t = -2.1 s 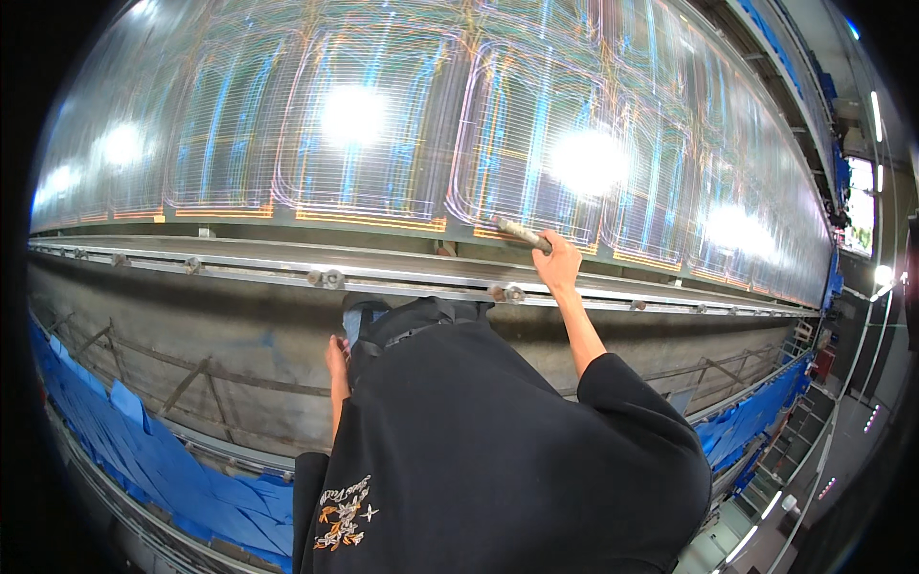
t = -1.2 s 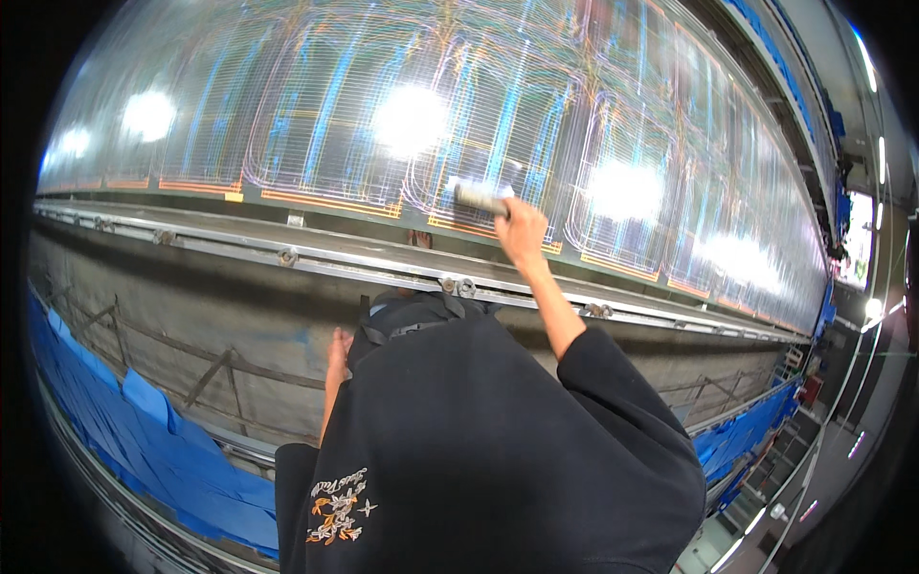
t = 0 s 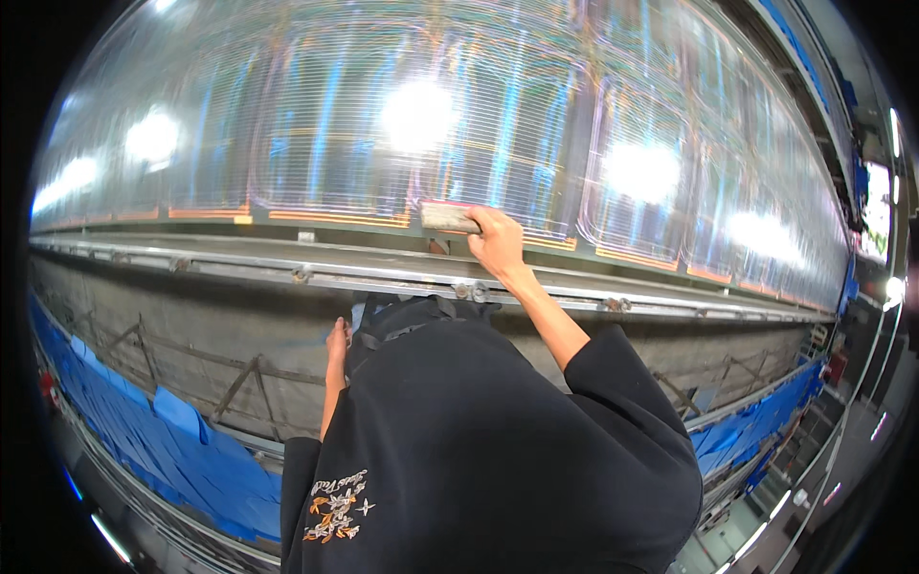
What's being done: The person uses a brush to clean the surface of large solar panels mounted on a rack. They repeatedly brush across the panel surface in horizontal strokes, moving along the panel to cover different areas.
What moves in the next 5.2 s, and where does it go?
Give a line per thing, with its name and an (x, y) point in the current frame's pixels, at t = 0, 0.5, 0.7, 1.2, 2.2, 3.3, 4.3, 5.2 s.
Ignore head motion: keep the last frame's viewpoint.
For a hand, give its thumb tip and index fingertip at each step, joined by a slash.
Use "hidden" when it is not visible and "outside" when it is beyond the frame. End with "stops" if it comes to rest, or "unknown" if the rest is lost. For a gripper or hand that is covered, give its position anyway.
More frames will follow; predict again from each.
wide pink-edged brush: (449, 218) (352, 147) (340, 197) (336, 181) (356, 123) (196, 180) (207, 141) (126, 169)
left hand: (341, 316)/(348, 322) (289, 323)/(306, 328) (256, 333)/(272, 336) (241, 285)/(256, 288) (239, 290)/(252, 296) (184, 308)/(199, 312) (179, 290)/(192, 297) (137, 297)/(149, 302)
right hand: (476, 232)/(470, 216) (369, 171)/(360, 161) (358, 219)/(348, 207) (352, 196)/(346, 186) (375, 139)/(374, 127) (205, 200)/(196, 189) (216, 152)/(211, 146) (131, 176)/(127, 169)

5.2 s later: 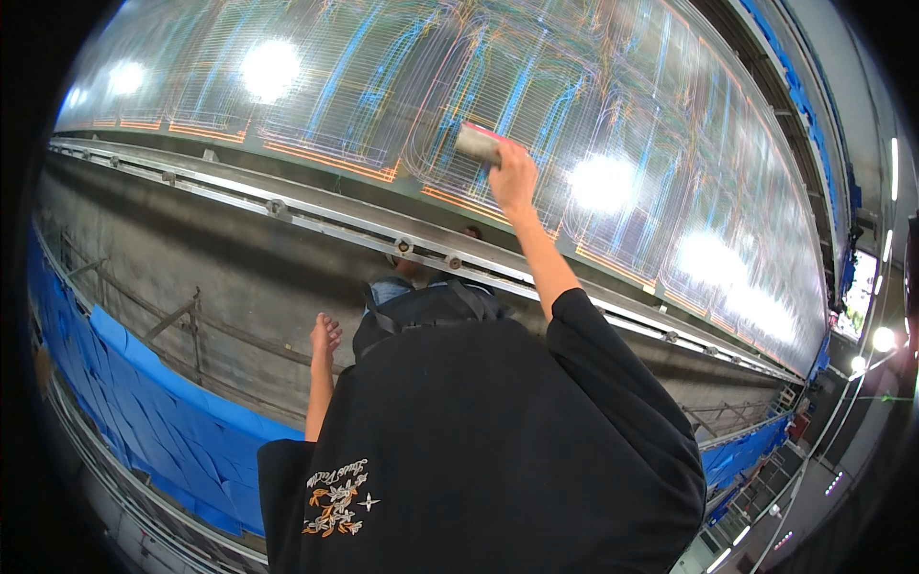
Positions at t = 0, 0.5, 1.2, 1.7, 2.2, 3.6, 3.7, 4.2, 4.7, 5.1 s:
wide pink-edged brush: (484, 145) (481, 128) (500, 179) (372, 144) (301, 142) (261, 119) (229, 113) (199, 99) (198, 68) (209, 87)
left hand: (319, 310)/(330, 316) (331, 289)/(338, 296) (315, 281)/(320, 289) (280, 272)/(288, 281) (207, 269)/(221, 277) (202, 244)/(208, 256) (200, 238)/(208, 249) (144, 247)/(155, 253) (154, 217)/(164, 224) (153, 225)/(164, 234)
right hand: (500, 167)/(499, 151) (501, 147)/(500, 132) (509, 204)/(507, 188) (393, 161)/(391, 143) (308, 169)/(298, 146) (271, 136)/(271, 117) (238, 125)/(237, 109) (200, 121)/(199, 103) (201, 76)/(204, 63) (211, 94)/(215, 82)

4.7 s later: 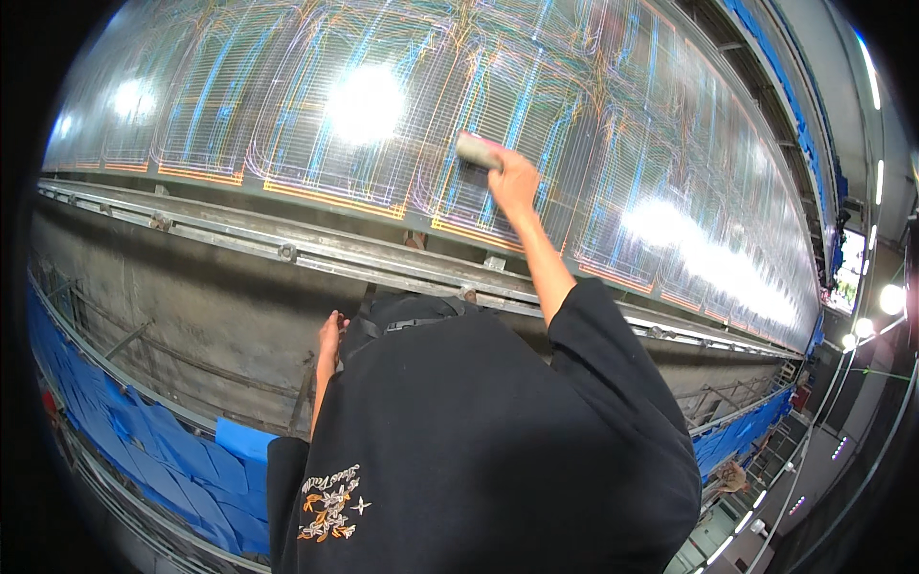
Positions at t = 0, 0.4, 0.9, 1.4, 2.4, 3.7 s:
wide pink-edged brush: (481, 152) (511, 188) (512, 194) (478, 237) (286, 149) (233, 159)
left hand: (333, 309)/(342, 313) (328, 317)/(335, 323) (327, 305)/(334, 311) (308, 316)/(312, 322) (216, 304)/(229, 309) (204, 276)/(212, 283)
right hand: (497, 169)/(494, 150) (525, 204)/(525, 188) (528, 214)/(528, 196) (492, 254)/(491, 236) (299, 161)/(300, 145) (244, 173)/(243, 157)

